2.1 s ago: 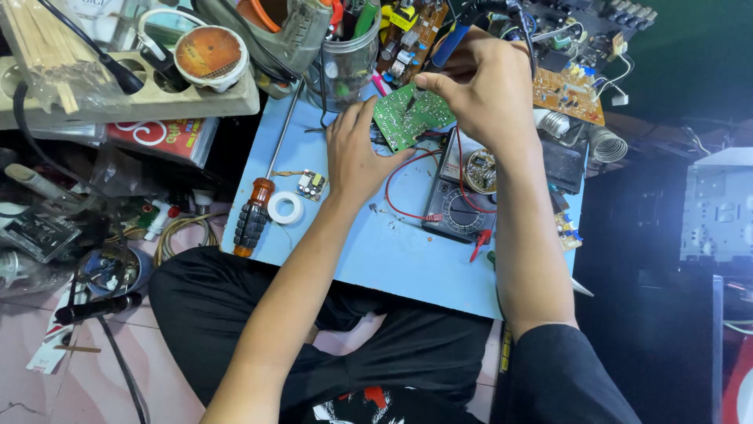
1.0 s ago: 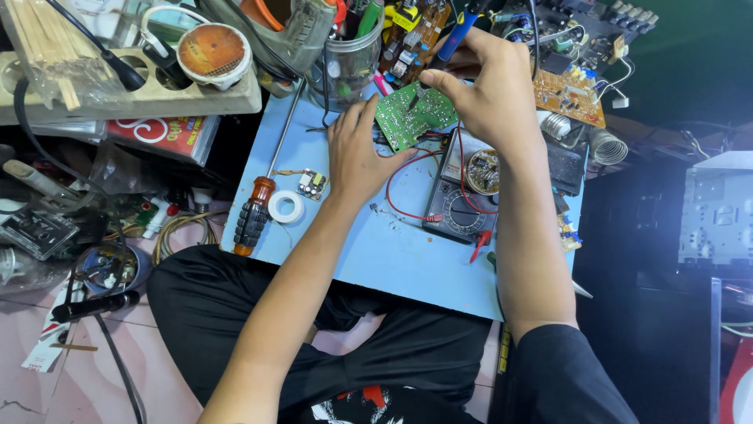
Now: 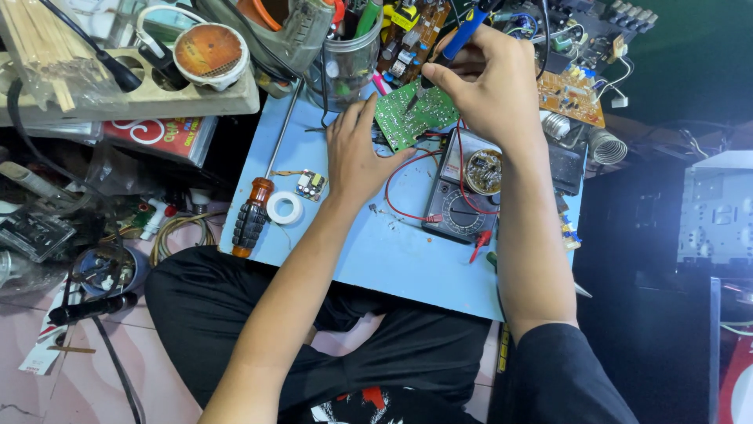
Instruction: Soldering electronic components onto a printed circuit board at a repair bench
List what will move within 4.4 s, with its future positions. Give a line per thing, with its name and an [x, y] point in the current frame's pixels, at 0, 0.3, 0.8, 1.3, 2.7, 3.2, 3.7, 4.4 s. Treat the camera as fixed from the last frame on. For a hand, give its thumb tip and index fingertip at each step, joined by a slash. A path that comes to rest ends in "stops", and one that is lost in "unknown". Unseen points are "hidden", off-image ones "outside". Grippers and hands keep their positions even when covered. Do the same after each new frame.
blue-handled soldering iron: [456, 44] [458, 40] [456, 39] [450, 43] [454, 43] [452, 40] [468, 28] [480, 21]
left hand: [414, 151]/[375, 94] [414, 149]/[377, 94] [414, 151]/[376, 95] [413, 149]/[378, 96] [413, 150]/[376, 96] [413, 150]/[377, 96] [429, 141]/[385, 89] [358, 325]/[366, 313]
right hand: [425, 69]/[441, 60] [423, 65]/[448, 60] [419, 67]/[441, 58] [414, 75]/[440, 67] [427, 77]/[441, 57] [426, 72]/[446, 63] [439, 54]/[455, 45] [452, 48]/[468, 36]

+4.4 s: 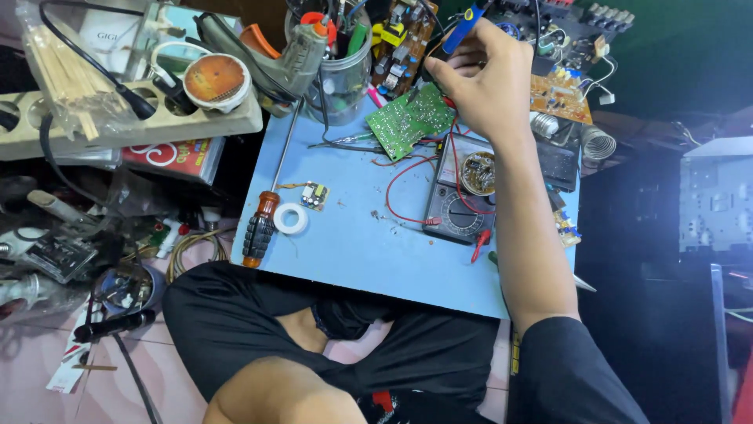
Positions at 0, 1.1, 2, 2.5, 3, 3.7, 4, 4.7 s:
blue-handled soldering iron: [455, 38] [456, 40] [448, 48] [440, 53] stops
left hand: [341, 312]/[352, 306] [446, 410]/[448, 407] [419, 155]/[384, 110] [411, 156]/[370, 110] [411, 158]/[366, 110] [407, 156]/[370, 113] stops
right hand: [432, 63]/[445, 52] [431, 63]/[447, 55] [426, 76]/[443, 68] [422, 82]/[434, 75] stops

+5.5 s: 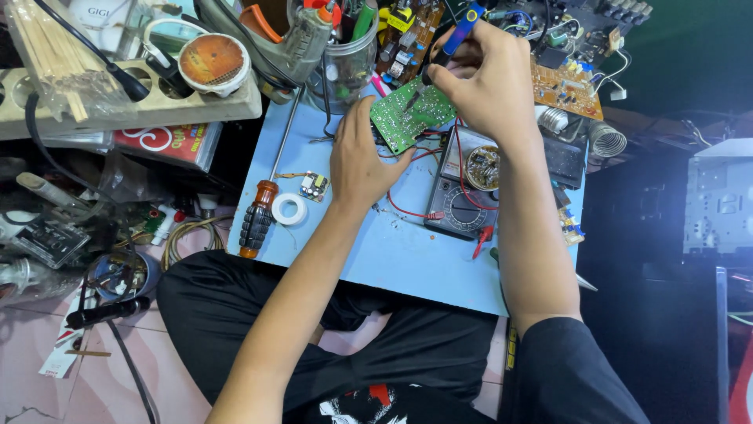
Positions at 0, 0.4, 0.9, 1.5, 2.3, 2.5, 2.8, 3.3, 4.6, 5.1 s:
right hand: [435, 69]/[441, 52] [436, 68]/[442, 56] [437, 67]/[443, 53] [436, 65]/[444, 54] [434, 73]/[436, 65] [434, 76]/[437, 64] [434, 77]/[435, 63] [435, 71]/[445, 69] [449, 57]/[460, 56] [445, 54]/[459, 58]

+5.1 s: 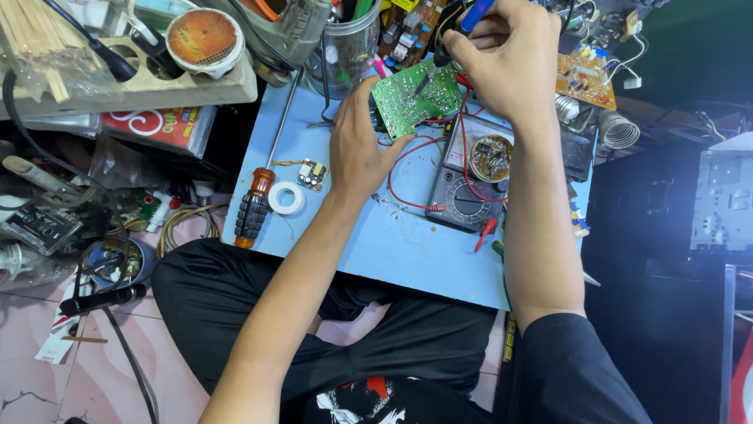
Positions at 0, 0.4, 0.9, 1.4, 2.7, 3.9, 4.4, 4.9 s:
right hand: [451, 36]/[467, 40] [448, 35]/[466, 40] [449, 35]/[462, 38] [447, 36]/[461, 42] [443, 36]/[462, 40] [444, 34]/[458, 38] [443, 34]/[466, 47] [436, 30]/[459, 41]

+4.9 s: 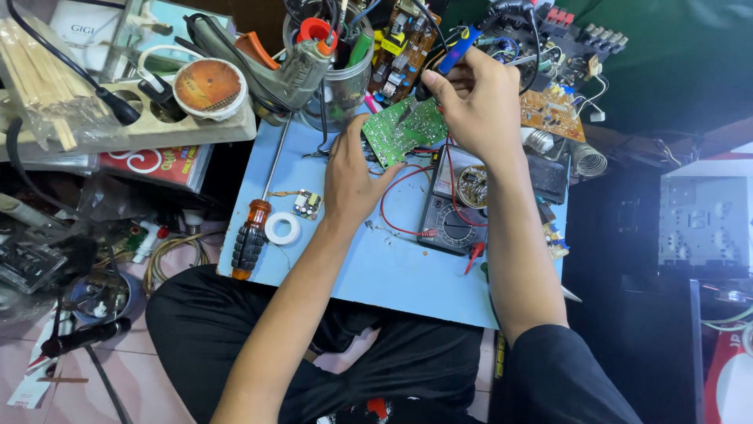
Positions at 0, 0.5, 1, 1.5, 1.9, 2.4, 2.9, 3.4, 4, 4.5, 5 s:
blue-handled soldering iron: [451, 59] [450, 60] [450, 59] [449, 64] [444, 66] [440, 71] [439, 78] [450, 74] [446, 75] stops
right hand: [425, 75]/[446, 85] [425, 77]/[445, 88] [425, 74]/[444, 83] [419, 84]/[444, 88] [410, 88]/[446, 96] [407, 95]/[438, 102] [412, 102]/[438, 99] [426, 98]/[432, 85] [430, 98]/[431, 83] [428, 101]/[426, 86] [427, 102]/[424, 88]

